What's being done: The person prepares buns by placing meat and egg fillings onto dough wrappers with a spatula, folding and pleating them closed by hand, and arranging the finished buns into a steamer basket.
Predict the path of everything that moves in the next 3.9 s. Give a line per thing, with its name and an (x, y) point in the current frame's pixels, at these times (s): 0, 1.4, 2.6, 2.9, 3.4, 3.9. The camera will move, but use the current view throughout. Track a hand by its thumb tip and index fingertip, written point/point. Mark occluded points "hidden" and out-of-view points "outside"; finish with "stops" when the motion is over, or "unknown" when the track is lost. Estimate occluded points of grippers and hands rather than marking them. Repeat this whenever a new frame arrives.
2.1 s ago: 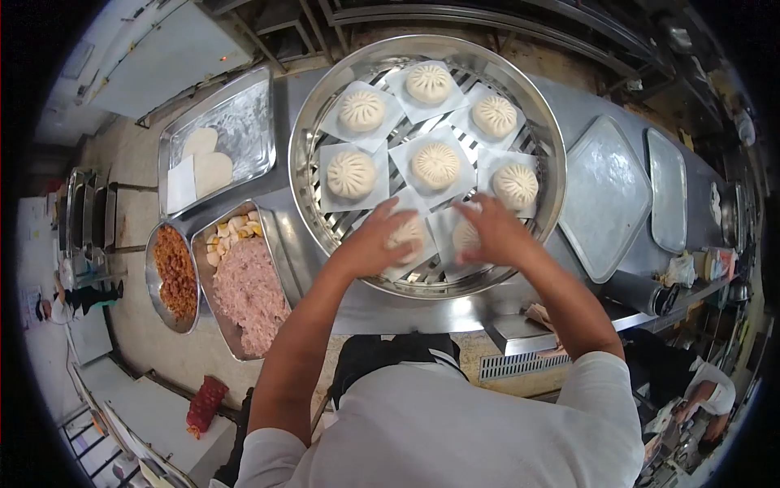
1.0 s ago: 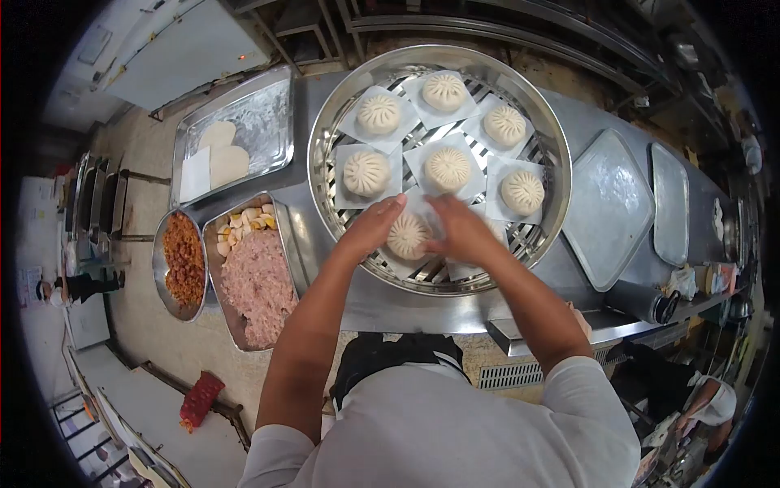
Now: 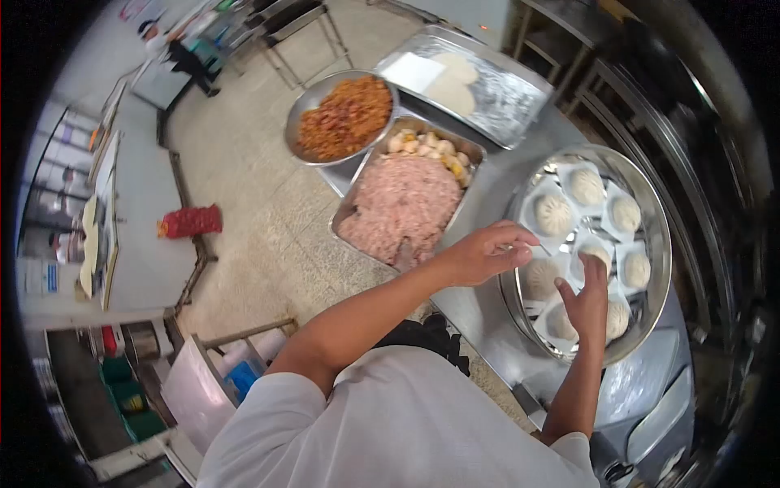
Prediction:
empty steel steamer basket: hidden (94, 342) (94, 342) (93, 345) (94, 358) (104, 384)
left hand: (527, 257)/(536, 247) (111, 261)/(121, 258) (121, 386)/(126, 383) (109, 382)/(115, 382) (111, 386)/(116, 385) (96, 380)/(102, 390)
right hand: (560, 282)/(582, 254) (120, 240)/(119, 244) (112, 361)/(113, 360) (97, 346)/(95, 343) (87, 351)/(87, 345) (93, 379)/(95, 374)

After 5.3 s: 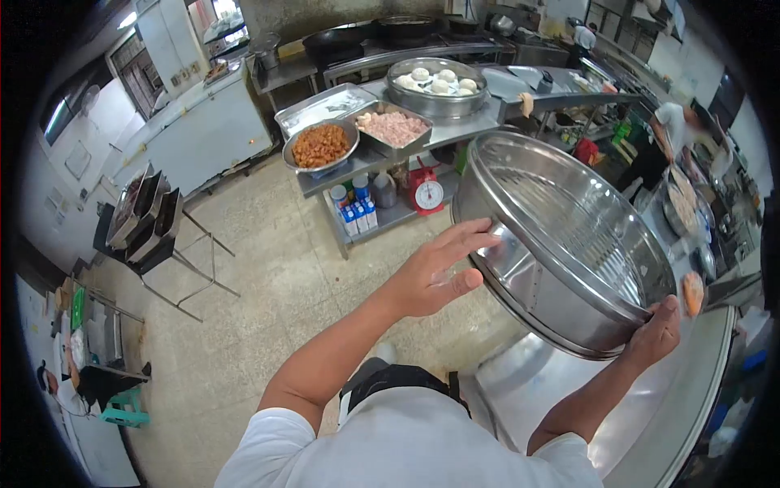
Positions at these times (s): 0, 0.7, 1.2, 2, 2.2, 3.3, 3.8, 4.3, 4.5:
empty steel steamer basket: (563, 242) (455, 66) (451, 62) (442, 65) (440, 68) (425, 71) stops
round dough wrapper: hidden (331, 118) (331, 118) (331, 118) (331, 118) (331, 118) (331, 118) (329, 118) (322, 105)
left hand: (480, 282)/(495, 240) (406, 75)/(407, 74) (424, 78)/(417, 78) (437, 66)/(429, 65) (440, 72)/(427, 69) (377, 94)/(375, 105) (317, 136)/(316, 152) (296, 143)/(296, 153) (298, 126)/(305, 136)
right hand: (674, 296)/(651, 315) (509, 62)/(513, 81) (472, 73)/(480, 81) (471, 62)/(475, 61) (476, 67)/(481, 60) (391, 86)/(393, 88) (328, 113)/(334, 115) (329, 119)/(330, 114) (322, 107)/(320, 105)

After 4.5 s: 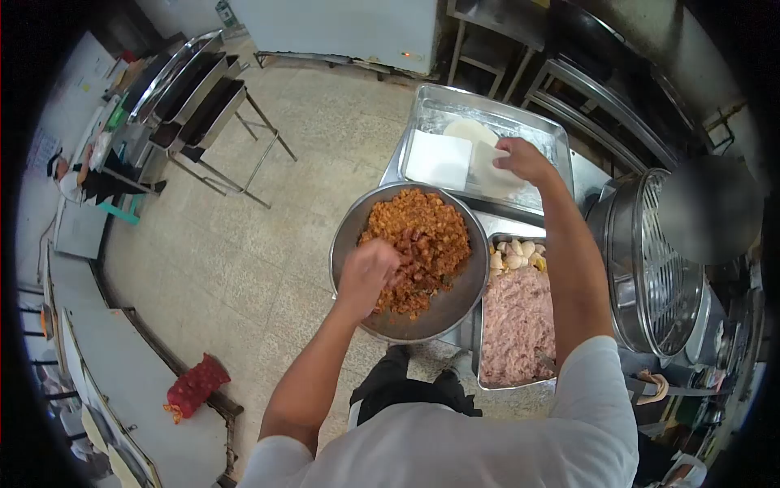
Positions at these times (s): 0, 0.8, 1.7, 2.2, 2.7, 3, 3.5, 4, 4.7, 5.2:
round dough wrapper: (496, 168) (331, 403) (389, 412) (395, 411) (387, 408) (393, 396) (392, 388) (390, 382) (381, 386) (378, 375)
flat metal spatula: hidden hidden (568, 365) (519, 290) (481, 276) (472, 287) (460, 302) (451, 320) (453, 345) (439, 393)
left hand: (387, 251)/(391, 265) (275, 436)/(298, 382) (333, 425)/(370, 380) (355, 420)/(378, 383) (350, 413)/(377, 379) (362, 401)/(384, 369) (366, 394)/(382, 363) (365, 384)/(379, 355) (354, 387)/(367, 353) (361, 373)/(363, 337)
right hand: (495, 166)/(496, 153) (519, 389)/(519, 370) (604, 371)/(599, 368) (554, 299)/(548, 289) (506, 274)/(492, 268) (504, 283)/(488, 278) (487, 296)/(473, 292) (474, 315)/(461, 310) (477, 349)/(471, 338) (488, 397)/(474, 392)

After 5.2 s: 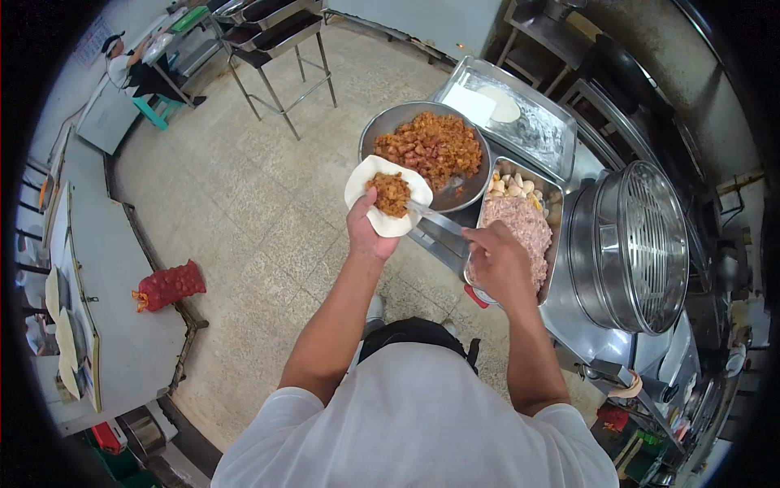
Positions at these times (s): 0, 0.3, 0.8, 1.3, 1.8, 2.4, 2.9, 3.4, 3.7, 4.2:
round dough wrapper: (388, 195) (386, 193) (413, 201) (435, 214) (380, 185) (343, 184) (335, 178) (342, 168) (371, 155) (400, 163)
flat metal spatula: (439, 220) (421, 215) (476, 198) (479, 239) (408, 192) (445, 185) (430, 183) (426, 173) (418, 157) (418, 178)
left hand: (373, 189)/(382, 170) (374, 190)/(379, 167) (377, 186)/(414, 171) (408, 193)/(440, 183) (362, 175)/(392, 163) (311, 170)/(347, 162) (304, 167)/(338, 157) (320, 156)/(347, 147) (354, 144)/(373, 135) (385, 151)/(401, 139)
right hand: (480, 247)/(469, 233) (461, 252)/(451, 236) (512, 252)/(508, 232) (542, 240)/(530, 227) (460, 217)/(450, 200) (471, 208)/(473, 204) (454, 202)/(456, 202) (444, 194)/(447, 192) (449, 194)/(447, 180) (454, 225)/(448, 202)

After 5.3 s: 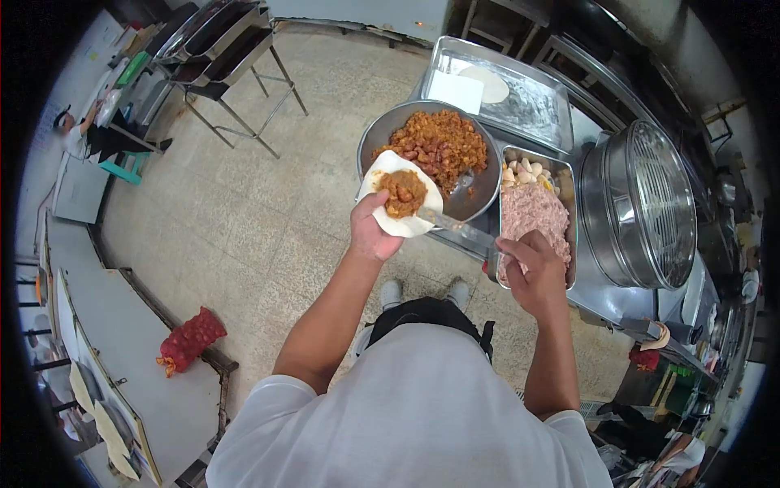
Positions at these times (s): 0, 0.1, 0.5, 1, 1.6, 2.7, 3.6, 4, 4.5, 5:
round dough wrapper: (401, 194) (403, 193) (403, 196) (414, 211) (420, 208) (416, 217) (405, 209) (420, 214) (419, 219) (441, 235)
flat metal spatula: (458, 228) (453, 228) (458, 229) (479, 229) (475, 230) (464, 237) (497, 199) (453, 234) (555, 229) (559, 240)
left hand: (383, 191)/(399, 168) (387, 192)/(399, 168) (380, 192)/(397, 167) (401, 200)/(418, 185) (402, 201)/(424, 181) (413, 209)/(431, 191) (374, 189)/(407, 180) (402, 204)/(426, 187) (397, 223)/(416, 192) (398, 219)/(442, 206)
right hand: (512, 259)/(503, 242) (505, 259)/(498, 242) (507, 264)/(502, 244) (528, 266)/(522, 246) (520, 264)/(515, 246) (504, 269)/(501, 251) (530, 244)/(527, 234) (503, 263)/(495, 243) (580, 262)/(575, 247) (571, 259)/(566, 245)

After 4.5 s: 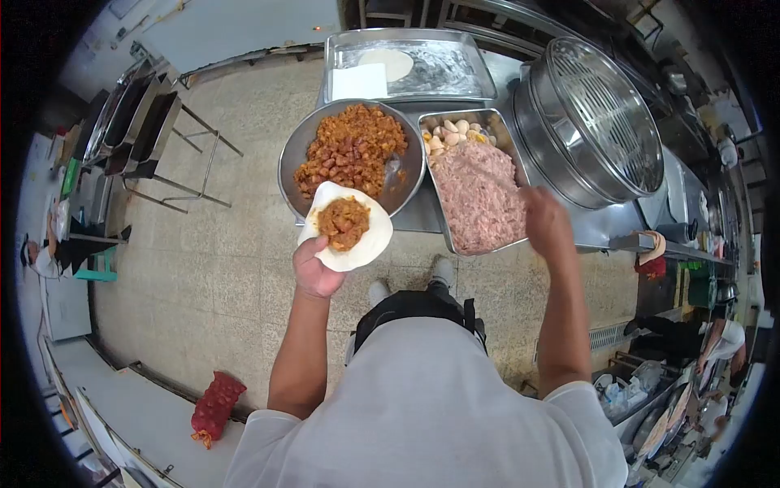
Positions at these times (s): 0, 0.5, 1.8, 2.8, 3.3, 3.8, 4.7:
round dough wrapper: (345, 226) (368, 234) (438, 209) (398, 194) (396, 194) (392, 200) (412, 200)
flat metal spatula: (494, 181) (508, 189) (459, 216) (447, 203) (430, 205) (443, 200) (433, 208)
left hand: (322, 240)/(335, 200) (317, 237)/(362, 205) (405, 196)/(437, 177) (389, 206)/(395, 171) (380, 201)/(392, 168) (370, 196)/(390, 173) (375, 187)/(408, 171)
right hand: (533, 204)/(522, 191) (527, 203)/(517, 191) (501, 252)/(493, 231) (495, 238)/(482, 215) (480, 244)/(469, 223) (496, 233)/(484, 212) (503, 219)/(489, 206)

